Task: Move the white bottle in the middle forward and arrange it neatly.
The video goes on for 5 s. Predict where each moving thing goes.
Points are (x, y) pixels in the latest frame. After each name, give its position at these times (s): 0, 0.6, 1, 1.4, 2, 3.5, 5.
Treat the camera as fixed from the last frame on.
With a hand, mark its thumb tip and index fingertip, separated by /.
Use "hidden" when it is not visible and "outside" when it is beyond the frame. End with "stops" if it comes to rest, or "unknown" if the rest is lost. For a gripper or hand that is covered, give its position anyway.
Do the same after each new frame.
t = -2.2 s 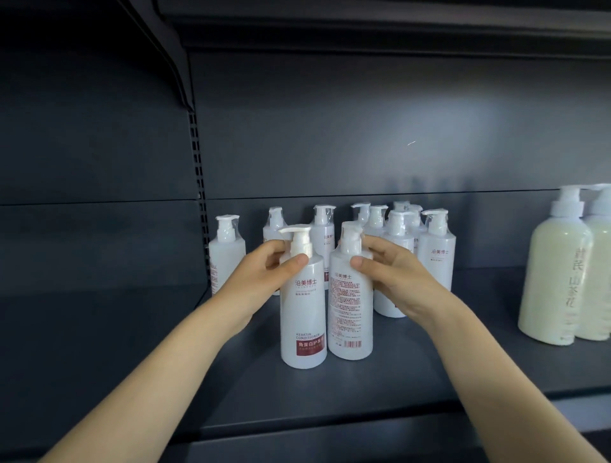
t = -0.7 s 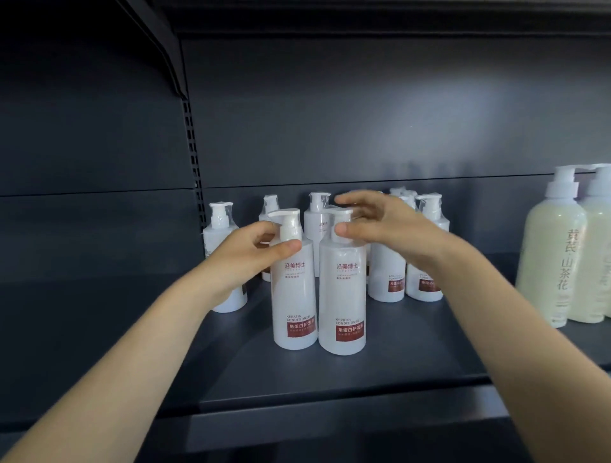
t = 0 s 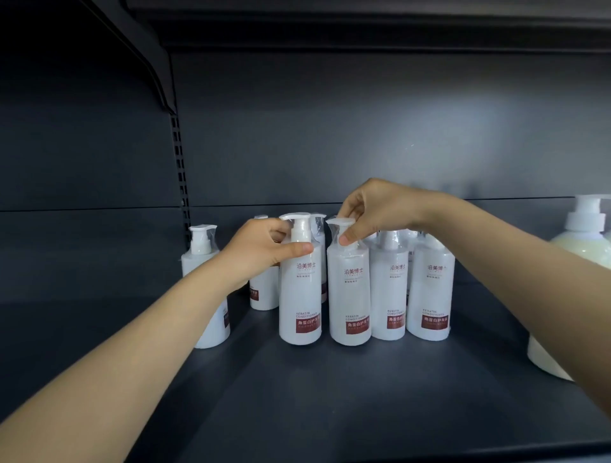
white pump bottle with red label: (264, 277) (264, 277) (264, 277) (264, 277) (264, 277) (227, 245) (256, 246)
white pump bottle with red label: (321, 260) (321, 260) (321, 260) (321, 260) (321, 260) (282, 264) (299, 252)
left hand: (313, 245)/(309, 234) (317, 253)/(307, 240) (316, 254)/(307, 242) (316, 248)/(307, 242) (272, 200)/(258, 205) (243, 209)/(246, 216) (266, 211)/(270, 209)
right hand: (338, 246)/(338, 230) (338, 246)/(338, 233) (341, 246)/(340, 237) (338, 245)/(342, 237) (309, 212)/(312, 206) (273, 214)/(274, 214) (297, 210)/(295, 209)

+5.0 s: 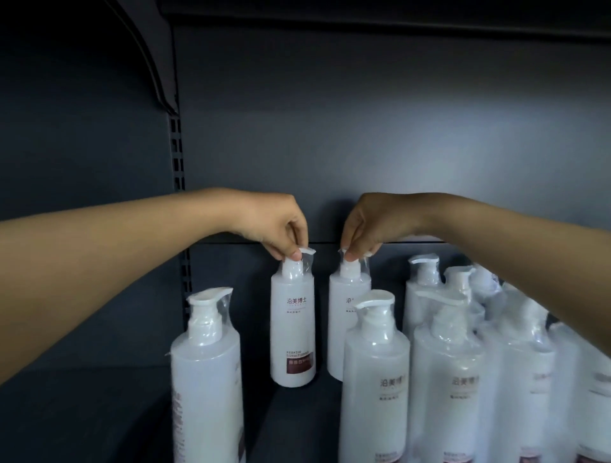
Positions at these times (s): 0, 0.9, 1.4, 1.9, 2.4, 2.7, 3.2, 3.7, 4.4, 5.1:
white pump bottle with red label: (292, 325) (324, 321) (334, 351) (335, 354) (340, 355) (345, 349) (338, 361) stops
white pump bottle with red label: (346, 320) (393, 313) (409, 342) (411, 346) (418, 345) (416, 339) (412, 323) stops
white pump bottle with red label: (207, 396) (207, 396) (207, 396) (207, 396) (207, 396) (207, 396) (207, 396) (207, 396) (211, 413) (258, 311)
left hand: (299, 258)/(303, 254) (336, 260)/(337, 254) (353, 286)/(357, 279) (364, 279)/(367, 284) (367, 281)/(369, 288) (374, 270)/(358, 282) (314, 245)/(286, 249) (133, 311)/(129, 302) (215, 360)/(213, 343) (275, 252)/(267, 226)
right hand: (345, 259)/(341, 255) (383, 264)/(381, 260) (402, 290)/(402, 284) (405, 285)/(404, 288) (410, 283)/(407, 289) (404, 274)/(404, 278) (374, 250)/(382, 219) (259, 330)/(292, 286) (196, 324)/(188, 308) (244, 196)/(269, 197)

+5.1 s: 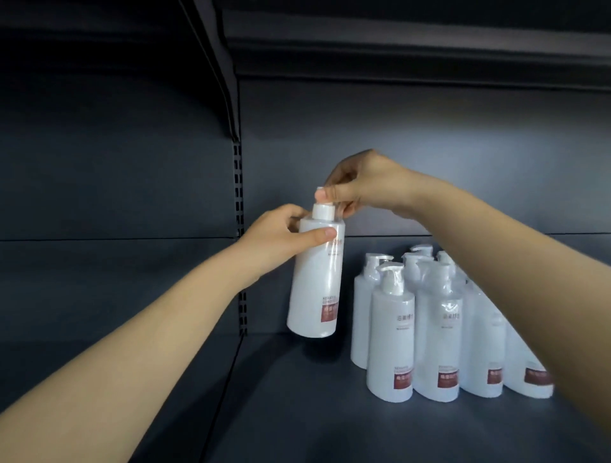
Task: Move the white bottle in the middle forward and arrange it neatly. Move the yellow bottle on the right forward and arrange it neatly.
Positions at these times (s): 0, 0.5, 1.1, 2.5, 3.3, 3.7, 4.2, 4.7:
white pump bottle with red label: (317, 270) (358, 202) (348, 258) (348, 302) (424, 264) hidden hidden hidden
left hand: (333, 229)/(320, 216) (368, 172)/(363, 161) (352, 231)/(352, 222) (348, 270)/(347, 267) (429, 247)/(396, 243) outside/(581, 351) outside outside
right hand: (312, 196)/(324, 197) (358, 141)/(364, 144) (340, 208)/(347, 208) (347, 248)/(351, 248) (480, 249)/(469, 223) outside outside outside

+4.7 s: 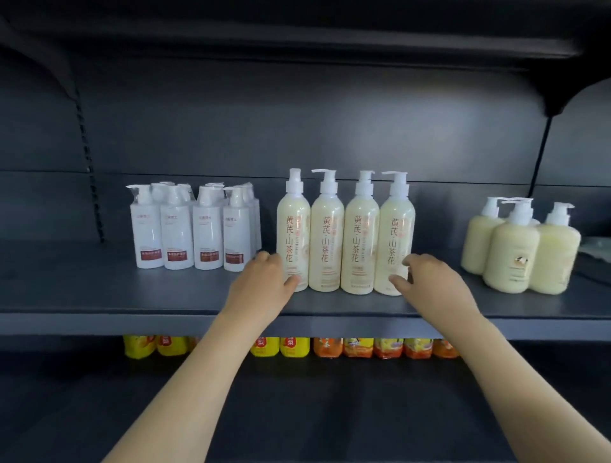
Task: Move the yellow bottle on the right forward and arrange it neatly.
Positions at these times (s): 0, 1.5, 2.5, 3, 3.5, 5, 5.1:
row of four tall pale yellow pump bottles: (344, 239) (333, 231) (323, 221) (315, 217) stops
left hand: (299, 269)/(284, 255) (317, 260)/(268, 236) (308, 246)/(268, 227) (298, 241)/(265, 222) (297, 243)/(267, 222) (513, 276)/(478, 270) (515, 269)/(478, 262)
right hand: (391, 273)/(405, 266) (345, 264)/(391, 242) (336, 244)/(370, 224) (328, 239)/(361, 221) (338, 241)/(356, 229) (590, 288)/(598, 279) (575, 276)/(590, 267)

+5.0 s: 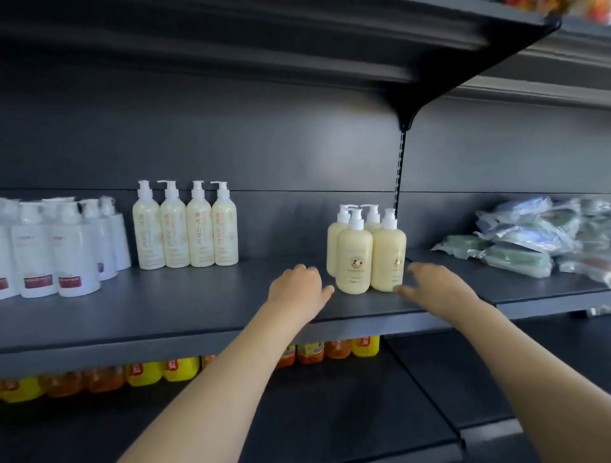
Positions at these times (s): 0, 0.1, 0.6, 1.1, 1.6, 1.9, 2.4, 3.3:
cluster of four squat yellow pump bottles: (366, 255) (366, 255) (366, 259) (351, 255) (342, 254) (330, 250) stops
left hand: (331, 280)/(310, 276) (339, 273)/(317, 268) (364, 267)/(325, 242) (353, 262)/(329, 240) (346, 259)/(326, 239) (331, 254)/(314, 234) (322, 253)/(306, 238) (321, 251)/(305, 243)
right hand: (396, 285)/(408, 276) (392, 275)/(409, 265) (375, 269)/(387, 249) (366, 265)/(367, 242) (361, 263)/(357, 244) (344, 256)/(341, 240) (333, 253)/(336, 240) (337, 258)/(347, 250)

